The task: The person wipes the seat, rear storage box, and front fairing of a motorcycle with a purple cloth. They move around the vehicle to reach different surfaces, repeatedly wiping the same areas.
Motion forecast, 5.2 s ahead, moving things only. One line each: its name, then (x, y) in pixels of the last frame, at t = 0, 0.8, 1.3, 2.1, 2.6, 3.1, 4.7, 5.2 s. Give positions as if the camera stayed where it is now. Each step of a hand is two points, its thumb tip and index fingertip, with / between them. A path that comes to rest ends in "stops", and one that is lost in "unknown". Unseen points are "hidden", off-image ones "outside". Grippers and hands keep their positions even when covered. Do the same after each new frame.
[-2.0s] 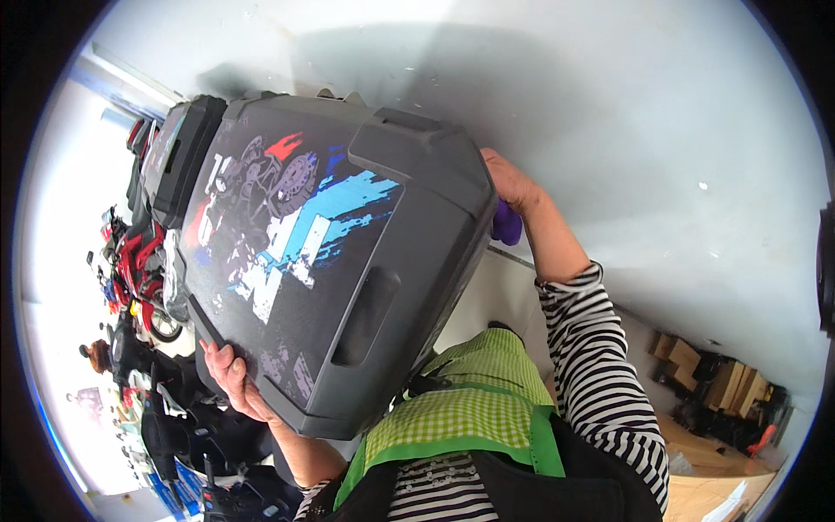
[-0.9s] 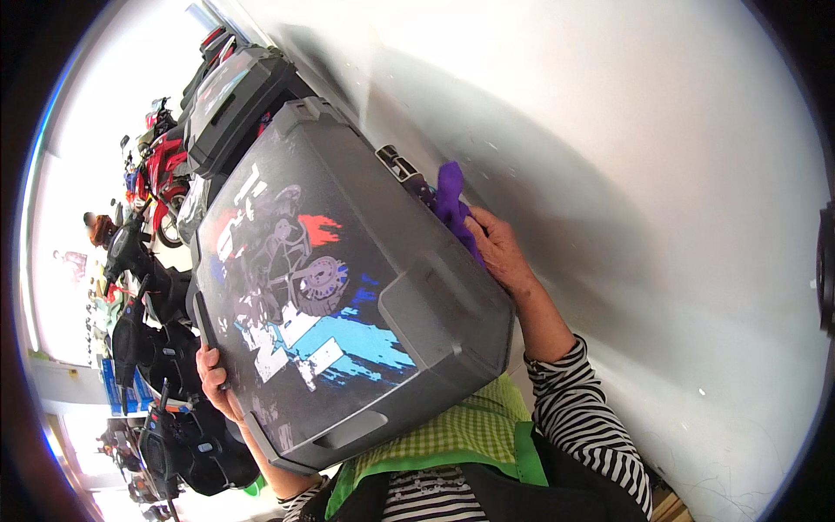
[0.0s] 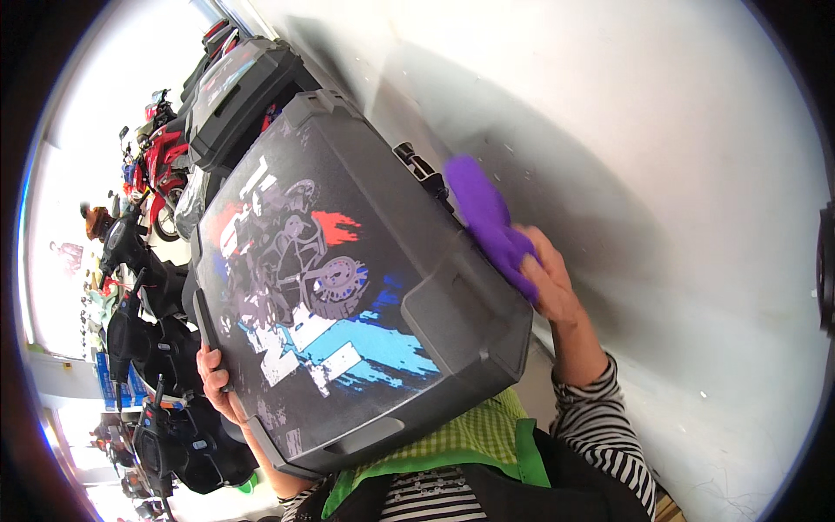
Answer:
purple cloth: (488, 219) (482, 232) (426, 193) (441, 368) (510, 294) (421, 168) (494, 174) (348, 101)
left hand: (231, 375)/(223, 376) (227, 383)/(215, 374) (230, 371)/(219, 372) (229, 369)/(219, 360) (213, 382)/(198, 365) (223, 381)/(206, 377) (229, 377)/(224, 367) (236, 379)/(241, 360)
right hand: (509, 262)/(493, 247) (517, 279)/(491, 254) (458, 221)/(438, 189) (484, 415)/(480, 392) (486, 225)/(464, 230) (383, 96)/(364, 111) (516, 238)/(490, 227) (353, 103)/(362, 86)

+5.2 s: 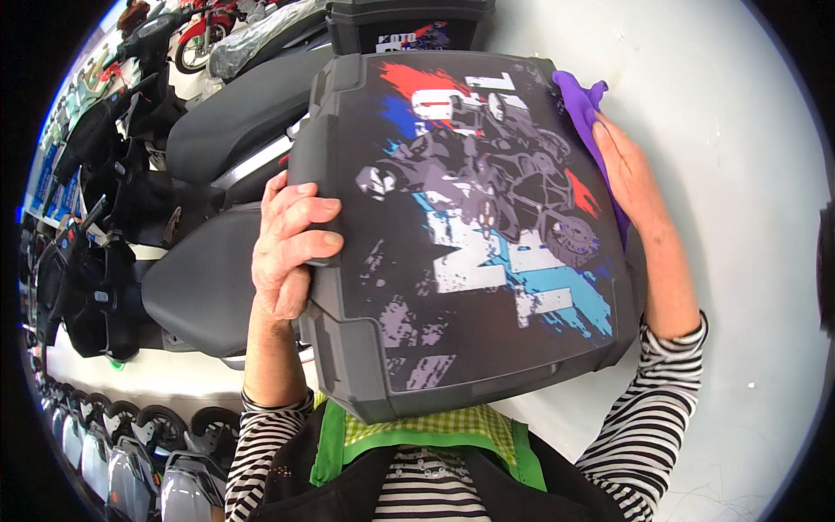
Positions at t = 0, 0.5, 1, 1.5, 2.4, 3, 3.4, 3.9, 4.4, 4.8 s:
purple cloth: (583, 117) (491, 56) (498, 215) (523, 71) (489, 189) (410, 339) (412, 302) (288, 260) (329, 169) (300, 226)
left hand: (319, 263)/(334, 242) (332, 260)/(369, 241) (341, 259)/(383, 240) (360, 259)/(409, 245) (503, 279)/(495, 221) (364, 387)/(372, 350) (339, 243)/(335, 210) (306, 233)/(305, 217) (361, 177)/(368, 173) (278, 249)/(279, 246)
right hand: (600, 131)/(590, 114) (505, 77)/(497, 56) (461, 330)/(409, 269) (537, 98)/(529, 73) (629, 332)/(637, 287) (666, 320)/(658, 281) (672, 304)/(665, 275) (683, 297)/(675, 272) (680, 297)/(669, 271) (682, 311)/(677, 282)

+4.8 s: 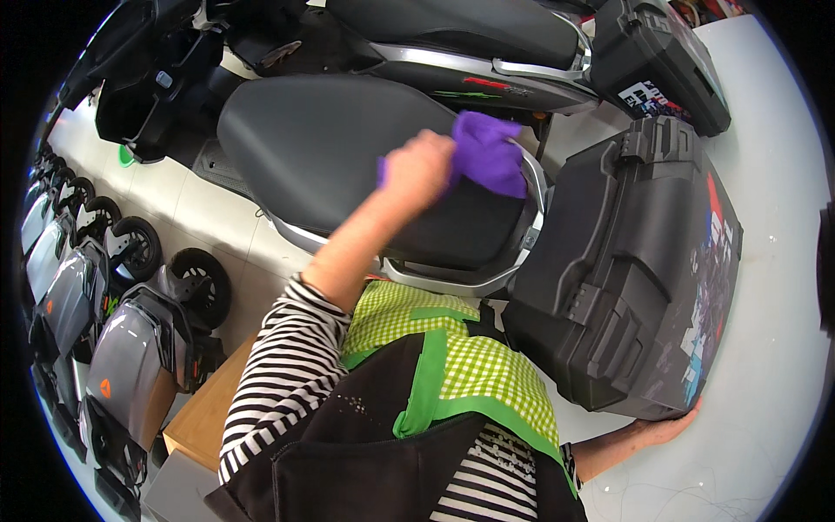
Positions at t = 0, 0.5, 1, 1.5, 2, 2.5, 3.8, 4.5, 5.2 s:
purple cloth: (478, 153) (439, 131) (297, 115) (469, 153) (470, 126) (308, 97) (506, 184) (469, 152) (347, 96)
left hand: (439, 156)/(440, 153) (456, 167)/(467, 153) (295, 150)/(292, 137) (475, 178)/(499, 160) (466, 119)/(460, 120) (325, 84)/(321, 89) (520, 184)/(519, 191) (480, 162)/(478, 171) (346, 92)/(346, 95)
right hand: (698, 410)/(700, 392) (683, 417)/(698, 409) (531, 417)/(552, 414) (425, 241)/(423, 223) (411, 223)/(420, 198) (398, 177)/(412, 152) (370, 182)/(389, 152) (367, 176)/(382, 153) (386, 185)/(400, 162)

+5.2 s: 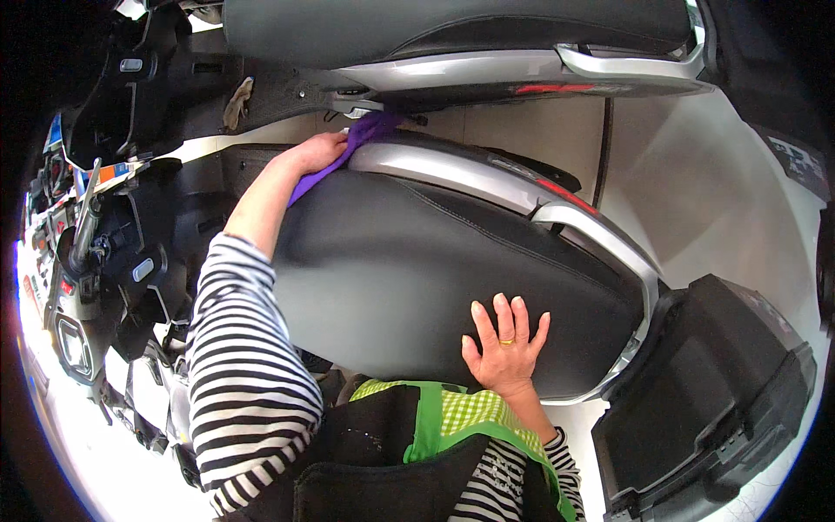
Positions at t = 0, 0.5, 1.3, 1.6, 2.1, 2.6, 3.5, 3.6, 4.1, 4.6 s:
purple cloth: (350, 144) (611, 249) (261, 195) (374, 288) (254, 274) (345, 317) (317, 275) (337, 288) (277, 270) (253, 225)
left hand: (346, 144)/(348, 138) (577, 248)/(599, 258) (248, 211)/(256, 195) (390, 340)/(394, 326) (282, 302)/(267, 296) (349, 318)/(349, 311) (327, 282)/(330, 277) (341, 289)/(344, 287) (266, 271)/(265, 263) (269, 232)/(259, 224)
right hand: (465, 336)/(473, 306) (469, 329)/(478, 297) (483, 317)/(493, 283) (497, 304)/(509, 271) (501, 288)/(507, 255) (365, 293)/(349, 259) (273, 281)/(243, 252) (274, 283)/(245, 253) (260, 306)/(239, 273) (260, 329)/(237, 293)

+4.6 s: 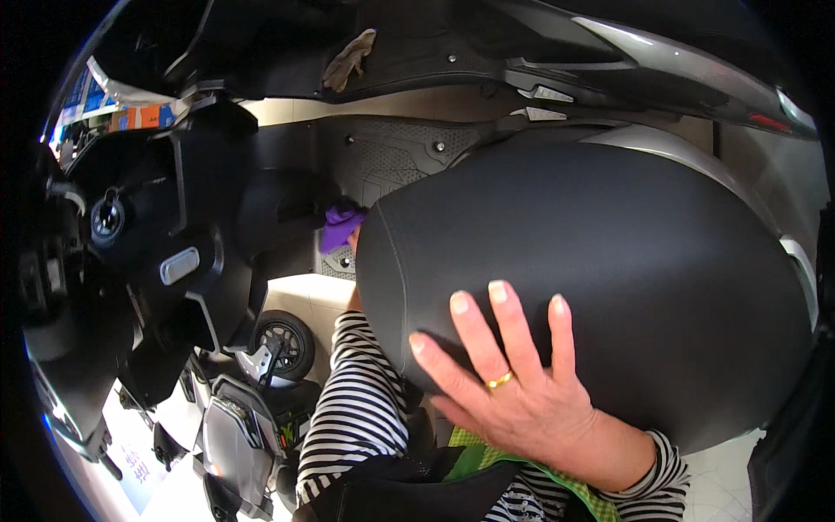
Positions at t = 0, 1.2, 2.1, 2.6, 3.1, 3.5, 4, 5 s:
purple cloth: (342, 227) (446, 132) (338, 201) (370, 214) (409, 243) (324, 242) (438, 272) (152, 397)
left hand: (363, 239)/(350, 227) (437, 174)/(466, 153) (354, 248)/(353, 223) (367, 230)/(363, 201) (407, 288)/(416, 274) (338, 273)/(317, 253) (472, 313)/(463, 288) (175, 396)/(149, 399)
right hand: (449, 402)/(425, 342) (440, 397)/(422, 338) (459, 405)/(430, 354) (467, 390)/(468, 321) (484, 364)/(475, 282) (490, 379)/(495, 283) (498, 357)/(472, 280) (486, 305)/(467, 240)

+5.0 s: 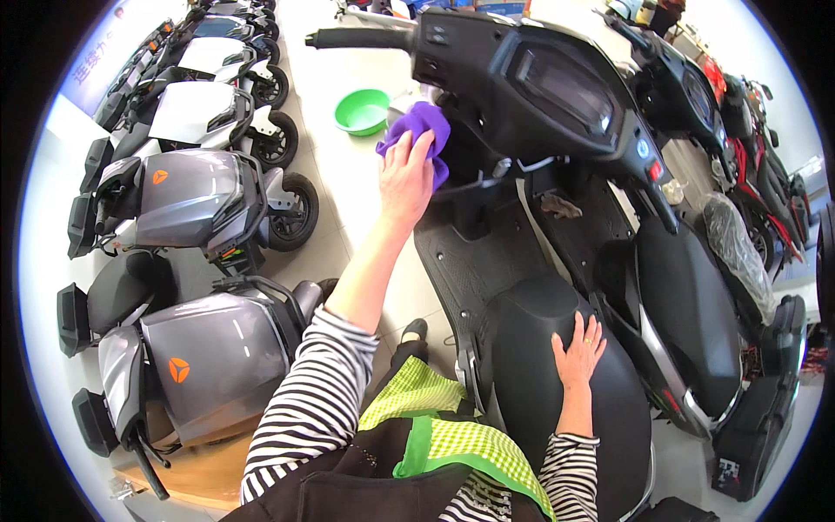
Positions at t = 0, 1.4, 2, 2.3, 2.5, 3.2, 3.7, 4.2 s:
purple cloth: (420, 134) (410, 151) (415, 104) (445, 90) (432, 89) (487, 81) (467, 104) (460, 122)
left hand: (424, 161)/(428, 134) (433, 100)/(436, 89) (419, 105)/(423, 91) (451, 91)/(459, 77) (443, 81)/(447, 75) (488, 87)/(505, 76) (486, 90)/(491, 90) (480, 118)/(482, 127)
right hand: (556, 339)/(581, 314) (563, 124)/(599, 86) (470, 29)/(509, 36) (463, 28)/(506, 36) (461, 31)/(506, 33) (398, 44)/(463, 64) (368, 53)/(420, 88) (329, 131)/(324, 157)

